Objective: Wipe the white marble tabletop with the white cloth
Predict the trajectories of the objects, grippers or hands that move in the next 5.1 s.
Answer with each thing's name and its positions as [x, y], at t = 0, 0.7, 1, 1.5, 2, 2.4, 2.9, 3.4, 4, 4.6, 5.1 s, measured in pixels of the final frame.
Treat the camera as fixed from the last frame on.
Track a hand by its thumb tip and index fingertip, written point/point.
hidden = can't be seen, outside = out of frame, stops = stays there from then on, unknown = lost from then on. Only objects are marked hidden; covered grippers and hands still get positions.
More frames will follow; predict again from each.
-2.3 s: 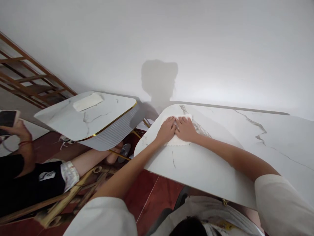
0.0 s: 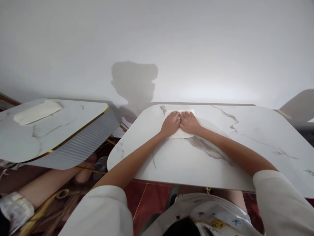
white cloth: [180, 124] [190, 112] [190, 126] [190, 166] [205, 133] [192, 114] [211, 112] [210, 140] [230, 153] [217, 113] [227, 112]
left hand: [179, 118]/[180, 113] [190, 107]/[193, 104] [189, 121]/[193, 115] [187, 161]/[190, 146] [203, 127]/[206, 121] [192, 110]/[193, 106] [211, 107]/[213, 104] [208, 135]/[212, 126] [228, 148]/[232, 137] [216, 108]/[218, 106] [229, 108]/[231, 106]
right hand: [181, 122]/[180, 115] [191, 109]/[191, 103] [190, 125]/[191, 116] [190, 167]/[190, 149] [207, 132]/[204, 122] [193, 112]/[192, 106] [213, 110]/[212, 104] [211, 139]/[210, 128] [231, 154]/[228, 138] [218, 111]/[215, 105] [229, 111]/[229, 105]

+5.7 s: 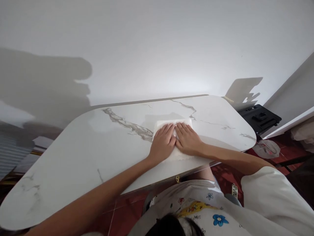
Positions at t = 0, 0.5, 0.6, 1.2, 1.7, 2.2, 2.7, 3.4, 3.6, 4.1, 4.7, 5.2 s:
white cloth: [174, 139] [201, 143] [203, 137] [184, 105] [200, 113] [218, 146] [217, 116] [210, 100] [218, 103] [237, 126] [190, 160] [59, 203]
left hand: [173, 135]/[176, 125] [200, 138]/[198, 127] [201, 130]/[200, 122] [182, 100]/[184, 97] [200, 109]/[200, 104] [219, 140]/[216, 129] [216, 110]/[214, 104] [211, 96]/[208, 93] [219, 98]/[215, 94] [239, 121]/[236, 113] [190, 156]/[192, 140] [54, 193]/[76, 167]
right hand: [175, 139]/[175, 126] [202, 143]/[201, 126] [203, 136]/[202, 121] [184, 103]/[183, 97] [200, 112]/[200, 105] [219, 145]/[214, 130] [217, 112]/[213, 106] [211, 96]/[207, 93] [219, 99]/[215, 95] [241, 123]/[235, 117] [192, 158]/[189, 142] [49, 207]/[62, 171]

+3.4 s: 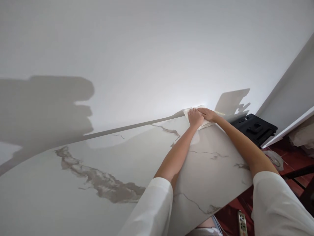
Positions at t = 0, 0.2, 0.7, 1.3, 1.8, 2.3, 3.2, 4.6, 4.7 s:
white cloth: [199, 117] [208, 120] [233, 150] [169, 225] outside outside [67, 169] [102, 149] [107, 144]
left hand: [199, 113]/[196, 109] [208, 116]/[204, 110] [234, 145]/[228, 134] [168, 220]/[171, 188] outside outside/[9, 179] [53, 165]/[70, 150] [94, 144]/[103, 136] [100, 138]/[109, 133]
right hand: [199, 114]/[195, 110] [208, 116]/[204, 112] [236, 147]/[229, 138] [170, 222]/[168, 192] outside outside [54, 169]/[68, 151] [99, 148]/[99, 136] [104, 141]/[104, 132]

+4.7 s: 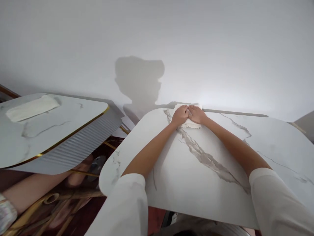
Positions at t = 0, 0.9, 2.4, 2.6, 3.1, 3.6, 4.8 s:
white cloth: [188, 116] [192, 151] [211, 117] [218, 118] [231, 147] [244, 194] [236, 119]
left hand: [187, 110]/[190, 108] [191, 143]/[195, 134] [212, 111]/[211, 110] [221, 112]/[220, 111] [231, 141]/[231, 132] [242, 188]/[239, 166] [241, 115]/[236, 112]
right hand: [188, 114]/[187, 107] [191, 149]/[194, 134] [212, 115]/[209, 108] [220, 116]/[218, 108] [231, 146]/[229, 133] [245, 194]/[237, 168] [241, 114]/[235, 111]

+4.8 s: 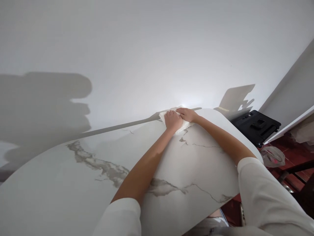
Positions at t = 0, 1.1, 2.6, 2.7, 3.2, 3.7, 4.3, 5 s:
white cloth: [177, 120] [215, 173] [219, 120] [223, 124] [246, 159] [173, 214] outside [41, 168]
left hand: [178, 115]/[175, 113] [215, 170]/[210, 151] [221, 118]/[216, 111] [227, 122]/[222, 115] [248, 158]/[242, 143] [171, 214]/[174, 183] outside [28, 167]/[48, 150]
right hand: [179, 114]/[175, 112] [219, 170]/[210, 153] [221, 116]/[215, 111] [226, 120]/[221, 115] [248, 155]/[241, 144] [175, 208]/[172, 180] outside [30, 166]/[43, 149]

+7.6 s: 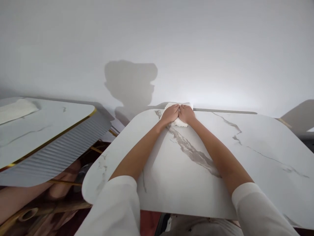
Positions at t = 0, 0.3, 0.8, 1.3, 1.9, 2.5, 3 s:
white cloth: [178, 115] [186, 119] [178, 153] [199, 190] [194, 121] [210, 119] [210, 151]
left hand: [177, 110]/[180, 106] [185, 115]/[189, 109] [176, 149]/[183, 135] [195, 182]/[201, 158] [193, 116]/[196, 112] [210, 114]/[213, 111] [210, 147]/[214, 136]
right hand: [179, 111]/[179, 106] [187, 116]/[188, 109] [179, 150]/[181, 136] [200, 186]/[195, 164] [195, 118]/[193, 113] [213, 116]/[211, 110] [214, 150]/[211, 136]

